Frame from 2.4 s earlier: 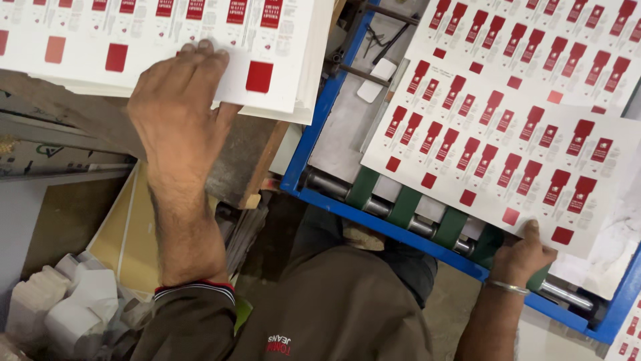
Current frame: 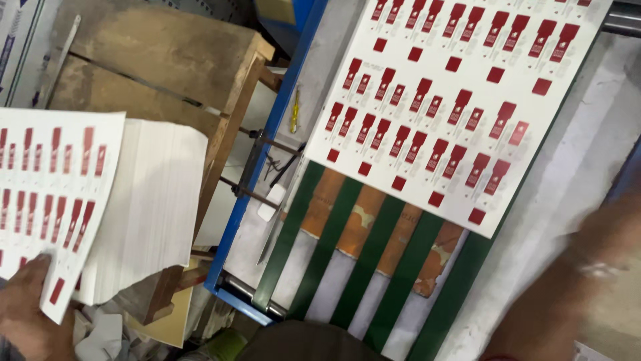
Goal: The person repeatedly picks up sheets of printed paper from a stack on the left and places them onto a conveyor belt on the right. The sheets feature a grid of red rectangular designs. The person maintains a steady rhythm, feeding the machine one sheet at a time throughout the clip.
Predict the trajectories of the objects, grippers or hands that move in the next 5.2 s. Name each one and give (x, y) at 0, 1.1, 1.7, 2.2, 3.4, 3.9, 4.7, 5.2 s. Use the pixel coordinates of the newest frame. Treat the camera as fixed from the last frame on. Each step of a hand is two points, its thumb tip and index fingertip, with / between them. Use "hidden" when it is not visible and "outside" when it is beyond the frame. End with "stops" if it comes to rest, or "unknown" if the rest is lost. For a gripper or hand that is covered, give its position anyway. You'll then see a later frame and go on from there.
white sheet with red printed designs: (45, 201) (396, 193) (236, 358) (236, 358) (236, 358) hidden hidden hidden
white sheet with red printed designs: hidden outside outside (355, 189) (316, 249) stops
white sheet with red printed designs: hidden hidden hidden outside outside (363, 207) (434, 210) (392, 202)
left hand: (68, 284)/(50, 265) (99, 297)/(67, 278) (19, 313)/(5, 294) (106, 345)/(56, 313) (25, 343)/(6, 342) (104, 358)/(62, 322) (66, 309)/(42, 307) (38, 331)/(16, 329)
right hand: (580, 196)/(579, 178) (472, 241)/(490, 232) (342, 259)/(348, 244) (410, 265)/(428, 256) (308, 335)/(312, 303) (422, 301)/(438, 289) (483, 303)/(490, 280) (318, 347)/(323, 314)

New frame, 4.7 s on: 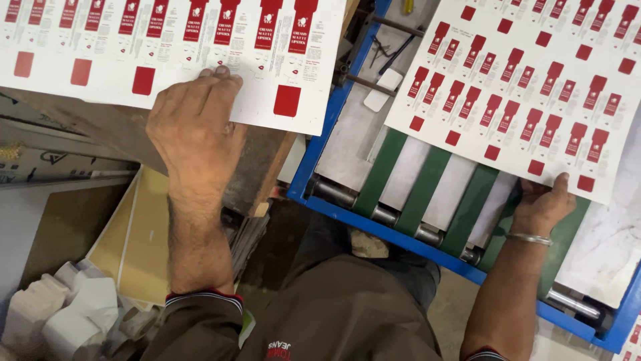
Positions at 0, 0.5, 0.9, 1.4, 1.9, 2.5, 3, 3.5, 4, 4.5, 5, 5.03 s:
white sheet with red printed designs: (513, 110) (555, 43) (555, 43) (555, 43) (555, 43) hidden hidden hidden hidden hidden hidden hidden
white sheet with red printed designs: (170, 45) (168, 40) (375, 91) (510, 144) (507, 124) (564, 42) (564, 42) (564, 42) (564, 42) (564, 42) hidden hidden
white sheet with red printed designs: hidden hidden (109, 27) (174, 42) (172, 49) (340, 104) (529, 142) (510, 147) (578, 43) stops
white sheet with red printed designs: hidden hidden hidden hidden hidden (91, 24) (163, 31) (161, 35) (149, 36) (320, 79) (518, 138) (515, 144)
white sheet with red printed designs: hidden hidden hidden hidden hidden hidden hidden hidden hidden (56, 23) (151, 28) (152, 30)
left hand: (238, 105)/(232, 83) (241, 99)/(246, 72) (370, 198)/(357, 149) (244, 105)/(226, 76) (241, 113)/(234, 89) (392, 217)/(398, 175) (266, 105)/(226, 49) (251, 104)/(231, 71) (219, 101)/(212, 69) (379, 212)/(385, 168) (253, 100)/(225, 57) (251, 100)/(226, 63)
right hand: (563, 177)/(563, 163) (478, 177)/(466, 161) (483, 157)/(487, 138) (546, 208)/(554, 195) (534, 193)/(527, 183) (420, 180)/(425, 149) (549, 205)/(558, 209) (536, 214)/(548, 203) (503, 214)/(497, 209) (428, 175)/(426, 147) (540, 209)/(551, 199) (538, 213)/(550, 204)

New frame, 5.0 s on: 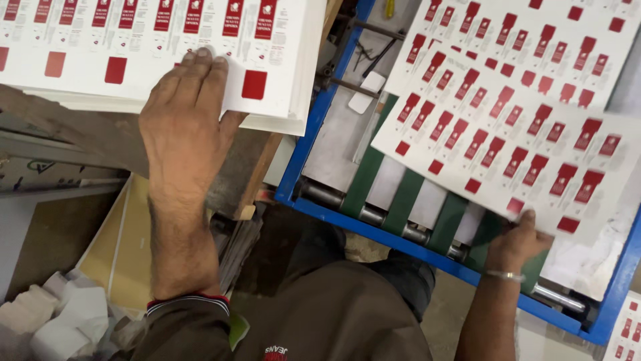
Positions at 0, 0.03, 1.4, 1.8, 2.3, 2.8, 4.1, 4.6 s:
white sheet with red printed designs: (503, 142) (500, 148) (540, 69) (540, 69) (540, 69) (540, 69) hidden hidden
white sheet with red printed designs: (145, 40) (146, 42) (297, 105) (482, 122) (477, 180) (477, 155) (520, 69) (520, 69)
white sheet with red printed designs: hidden hidden (74, 34) (74, 34) (162, 54) (156, 58) (494, 165) (472, 176)
left hand: (245, 108)/(218, 68) (243, 108)/(219, 73) (369, 215)/(379, 177) (267, 120)/(223, 54) (234, 102)/(216, 71) (226, 108)/(215, 76) (231, 107)/(206, 70) (227, 101)/(209, 78)
right hand: (528, 210)/(539, 201) (526, 215)/(537, 206) (404, 208)/(402, 184) (516, 200)/(527, 192) (517, 244)/(529, 238) (508, 227)/(501, 219) (525, 235)/(533, 230) (508, 241)/(509, 231)

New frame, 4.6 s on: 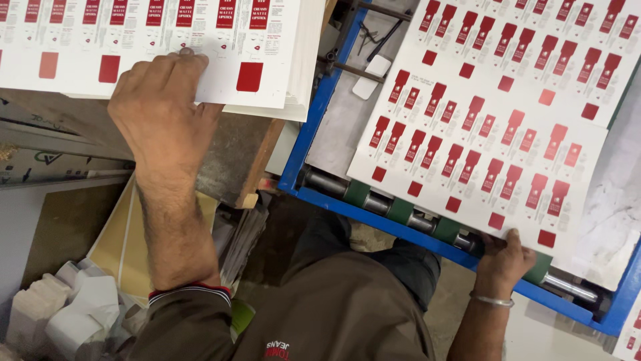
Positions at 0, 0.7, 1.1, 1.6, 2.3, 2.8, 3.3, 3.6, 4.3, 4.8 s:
white sheet with red printed designs: (479, 162) (528, 37) (528, 37) (528, 37) (528, 37) (528, 37) hidden hidden hidden hidden
white sheet with red printed designs: (135, 40) (135, 33) (285, 89) (501, 144) (481, 151) (530, 35) stops
white sheet with red printed designs: hidden hidden (39, 26) (128, 32) (143, 40) (134, 33) (315, 94) (491, 114) (480, 160) (527, 48)
white sheet with red printed designs: hidden hidden hidden hidden hidden hidden (53, 27) (53, 27) (146, 38) (141, 33)
left hand: (219, 87)/(198, 63) (192, 88)/(197, 58) (360, 211)/(366, 168) (236, 92)/(199, 42) (213, 88)/(206, 62) (190, 81)/(197, 49) (348, 202)/(338, 145) (245, 95)/(195, 29) (200, 82)/(205, 57) (187, 89)/(194, 53)
right hand: (516, 229)/(517, 219) (474, 204)/(466, 193) (412, 174)/(421, 144) (545, 213)/(559, 216) (528, 214)/(534, 201) (468, 205)/(460, 195) (438, 164)/(449, 143) (531, 194)/(547, 185) (523, 225)/(531, 214) (498, 219)/(491, 212)

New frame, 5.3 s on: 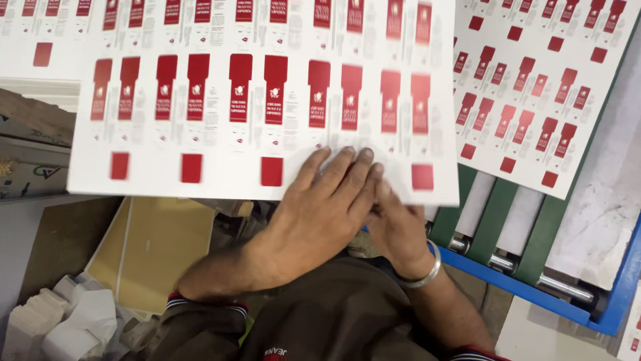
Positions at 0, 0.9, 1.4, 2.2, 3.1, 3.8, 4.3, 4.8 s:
white sheet with red printed designs: (265, 90) (476, 167) (474, 146) (495, 16) (495, 16) (495, 16) (495, 16) hidden
white sheet with red printed designs: (42, 35) (133, 43) (127, 47) (264, 80) (478, 163) (492, 135) (489, 96) (493, 35)
white sheet with red printed designs: hidden hidden hidden (41, 34) (134, 47) (134, 49) (132, 41) (140, 37)
left hand: (361, 210)/(365, 161) (212, 95)/(194, 64) (212, 95)/(194, 75) (359, 205)/(366, 167) (206, 90)/(199, 65) (205, 90)/(199, 73) (204, 86)/(199, 67) (222, 107)/(231, 70)
right hand: (388, 186)/(389, 153) (514, 232)/(523, 225) (505, 207)/(503, 198) (397, 175)/(401, 145) (520, 234)/(532, 228) (538, 198)/(542, 189) (543, 159)/(548, 148) (451, 160)/(441, 144)

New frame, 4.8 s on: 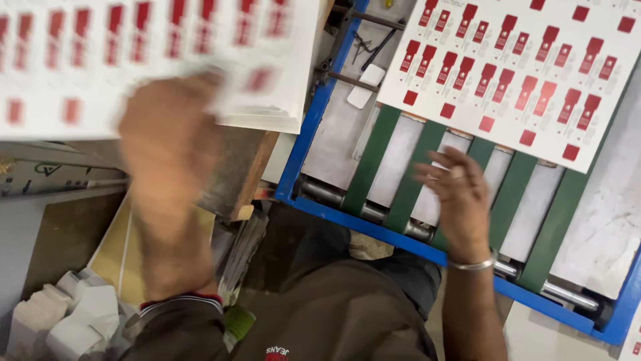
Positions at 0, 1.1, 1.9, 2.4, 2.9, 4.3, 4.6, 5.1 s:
white sheet with red printed designs: (140, 55) (490, 139) (534, 41) (534, 41) (534, 41) hidden hidden hidden
white sheet with red printed designs: hidden (135, 52) (261, 83) (497, 111) (485, 156) (507, 46) stops
white sheet with red printed designs: hidden hidden (33, 36) (33, 36) (140, 51) (477, 96) (496, 157) (484, 150)
white sheet with red printed designs: hidden hidden hidden hidden hidden (113, 51) (132, 56) (136, 56)
left hand: (225, 121)/(234, 83) (217, 100)/(189, 69) (338, 187)/(350, 147) (245, 105)/(197, 42) (210, 99)/(204, 72) (247, 106)/(200, 43) (215, 97)/(190, 56) (187, 97)/(194, 70)
right hand: (458, 173)/(448, 155) (538, 202)/(556, 188) (414, 197)/(405, 156) (534, 187)/(541, 181) (526, 220)/(537, 207) (531, 179)/(536, 183) (544, 231)/(551, 240) (534, 223)/(537, 210)

